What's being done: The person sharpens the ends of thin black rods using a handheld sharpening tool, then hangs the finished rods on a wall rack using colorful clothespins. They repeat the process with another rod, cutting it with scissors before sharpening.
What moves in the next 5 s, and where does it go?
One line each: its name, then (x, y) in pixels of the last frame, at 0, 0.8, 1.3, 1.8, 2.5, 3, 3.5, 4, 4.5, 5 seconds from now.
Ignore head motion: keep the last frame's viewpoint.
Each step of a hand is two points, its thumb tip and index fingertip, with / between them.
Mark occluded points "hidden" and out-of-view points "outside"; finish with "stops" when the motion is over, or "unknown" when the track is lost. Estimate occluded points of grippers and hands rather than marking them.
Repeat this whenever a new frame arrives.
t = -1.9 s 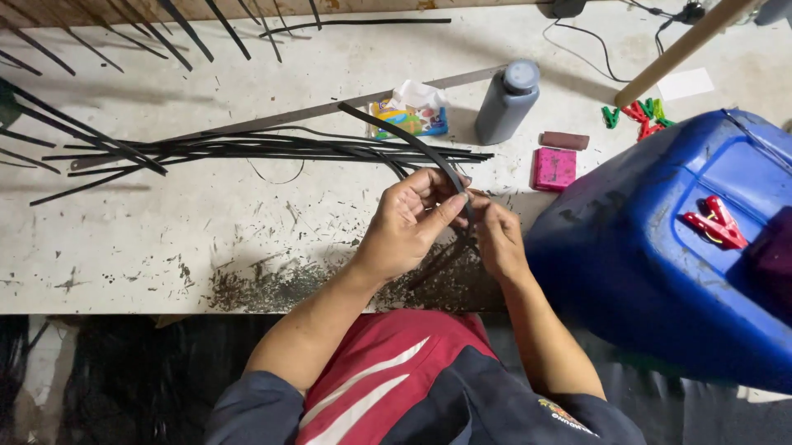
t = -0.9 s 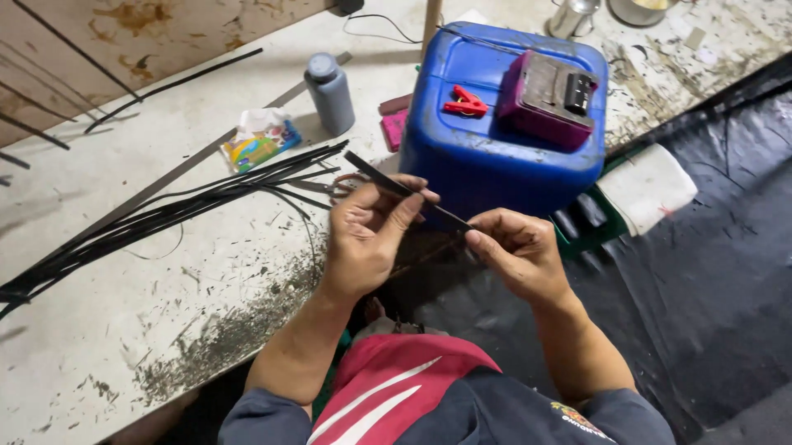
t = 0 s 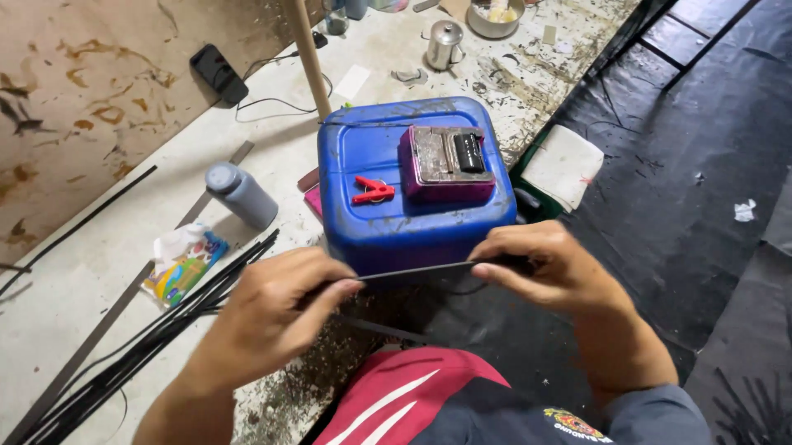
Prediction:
flat black flexible strip: (384, 274) (411, 176) (408, 157) (432, 154) (441, 150) (435, 153) (435, 148) (416, 150) (412, 153) (421, 156)
left hand: (357, 290)/(355, 286) (422, 180)/(427, 174) (404, 161)/(404, 158) (431, 156)/(432, 149) (442, 153)/(441, 149) (436, 158)/(436, 149) (435, 155)/(437, 145) (414, 156)/(419, 148) (404, 159)/(407, 153) (401, 179)/(401, 170)
right hand: (474, 273)/(471, 267) (480, 181)/(478, 171) (515, 147)/(510, 137) (499, 139)/(495, 133) (478, 145)/(472, 139) (476, 142)/(468, 140) stops

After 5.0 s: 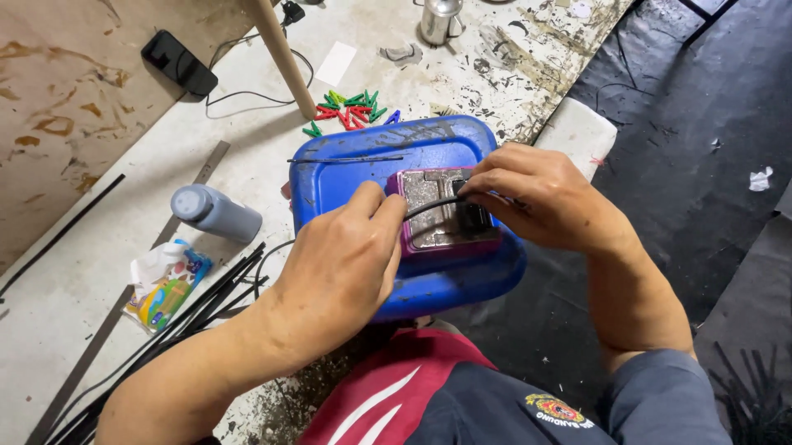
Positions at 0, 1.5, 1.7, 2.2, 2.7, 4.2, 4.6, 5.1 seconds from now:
flat black flexible strip: (415, 211) (449, 200) (455, 199) (455, 201) (462, 199) (466, 196) (460, 196) (454, 188)
left hand: (391, 238)/(391, 230) (424, 210)/(425, 216) (431, 209)/(429, 218) (437, 208)/(437, 217) (437, 207)/(436, 216) (440, 203)/(437, 214) (441, 205)/(439, 215) (428, 198)/(432, 201)
right hand: (475, 197)/(468, 191) (491, 193)/(490, 192) (496, 192)/(494, 192) (472, 194)/(478, 193) (500, 191)/(506, 188) (515, 190)/(521, 188) (476, 191)/(481, 191) (472, 182)/(477, 182)

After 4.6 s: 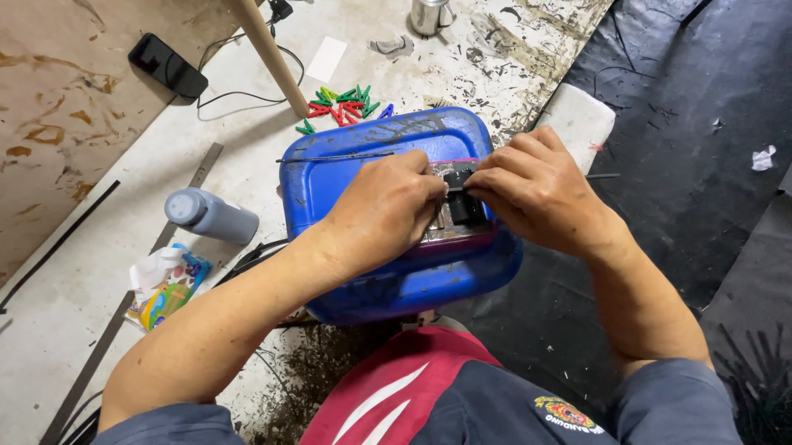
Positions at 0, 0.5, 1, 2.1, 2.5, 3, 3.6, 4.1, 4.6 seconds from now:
flat black flexible strip: (452, 189) (445, 182) (433, 186) (452, 181) (457, 182) (461, 182) stops
left hand: (433, 199)/(431, 210) (419, 192)/(423, 196) (410, 195)/(415, 194) (431, 194)/(432, 198) stops
right hand: (467, 184)/(472, 184) (462, 175)/(467, 174) (450, 176)/(460, 176) (467, 174)/(472, 176) (476, 177)/(480, 174) (490, 174)/(492, 172) (492, 175)/(494, 174) (502, 175)/(507, 173) (495, 177)/(503, 178)

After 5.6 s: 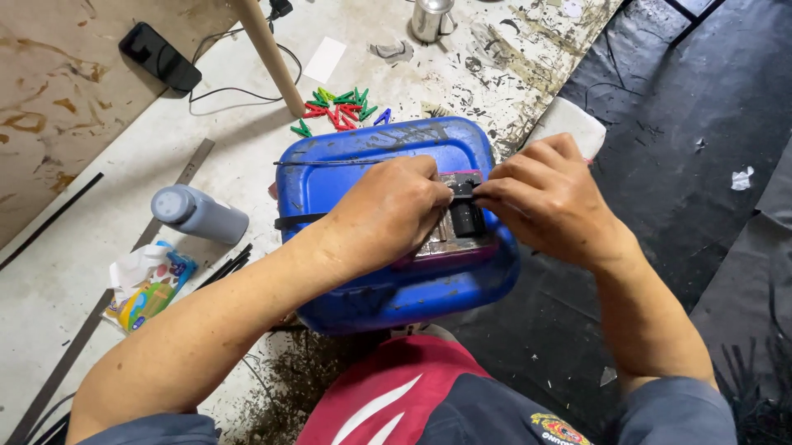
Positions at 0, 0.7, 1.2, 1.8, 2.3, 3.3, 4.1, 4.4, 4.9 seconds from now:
flat black flexible strip: (462, 197) (457, 199) (461, 210) (446, 220) (460, 216) (465, 219) (475, 216) (459, 220) (471, 217)
left hand: (446, 203)/(428, 214) (441, 208)/(431, 216) (440, 221)/(433, 223) (426, 231)/(420, 230) (437, 227)/(427, 232) (444, 226)/(430, 235) stops
right hand: (478, 195)/(479, 189) (473, 193)/(476, 194) (478, 202)/(480, 199) (461, 214)/(470, 210) (479, 215)/(482, 209) (482, 211)/(484, 208) (505, 209)/(512, 208) (467, 216)/(474, 212) (488, 215)/(494, 208)

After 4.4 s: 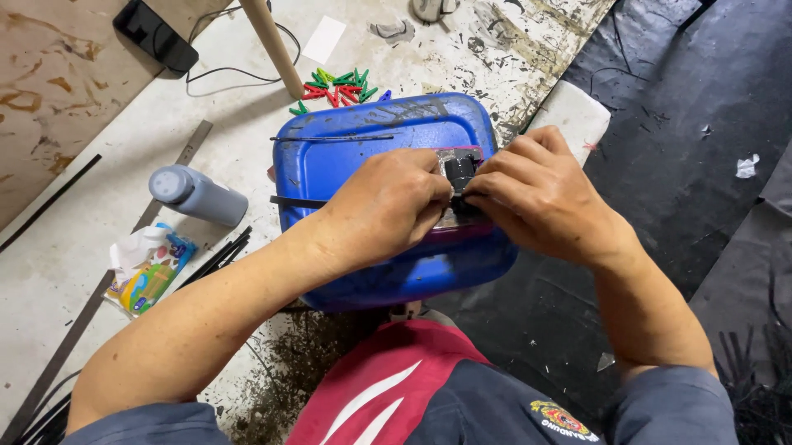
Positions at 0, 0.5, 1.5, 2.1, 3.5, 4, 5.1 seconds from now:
flat black flexible strip: (458, 197) (471, 193) (480, 192) (475, 192) (456, 194) (463, 195) (465, 193)
right hand: (466, 191)/(473, 188) (488, 190)/(494, 184) (507, 185)/(513, 185) (496, 187)/(503, 186) (463, 191)/(467, 186) (473, 196)/(479, 190) (476, 189)/(482, 184)

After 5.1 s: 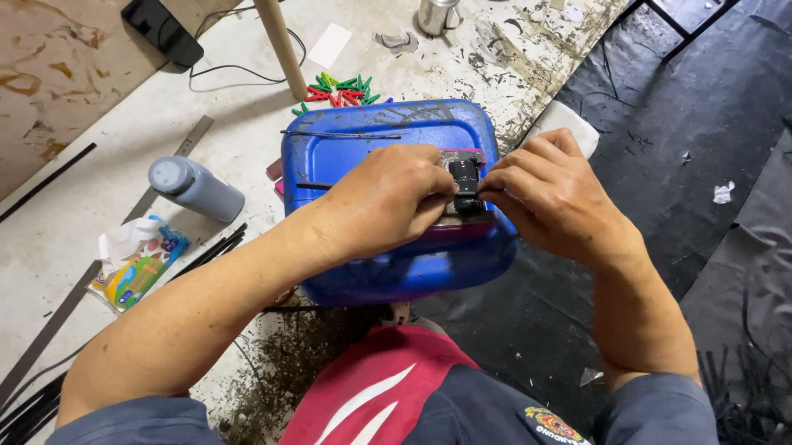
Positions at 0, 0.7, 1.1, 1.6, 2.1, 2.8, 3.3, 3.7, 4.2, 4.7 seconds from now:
flat black flexible strip: (469, 194) (452, 194) (450, 193) (459, 193) (460, 192) (473, 191) (470, 192) (470, 191) stops
left hand: (448, 199)/(441, 207) (433, 200)/(439, 196) (432, 199)/(425, 198) (445, 198)/(440, 200) (447, 197)/(438, 204) (450, 197)/(436, 204) stops
right hand: (480, 191)/(486, 187) (467, 188)/(472, 184) (462, 187)/(470, 185) (465, 189)/(473, 188) (465, 188)/(471, 186) (486, 190)/(491, 187) stops

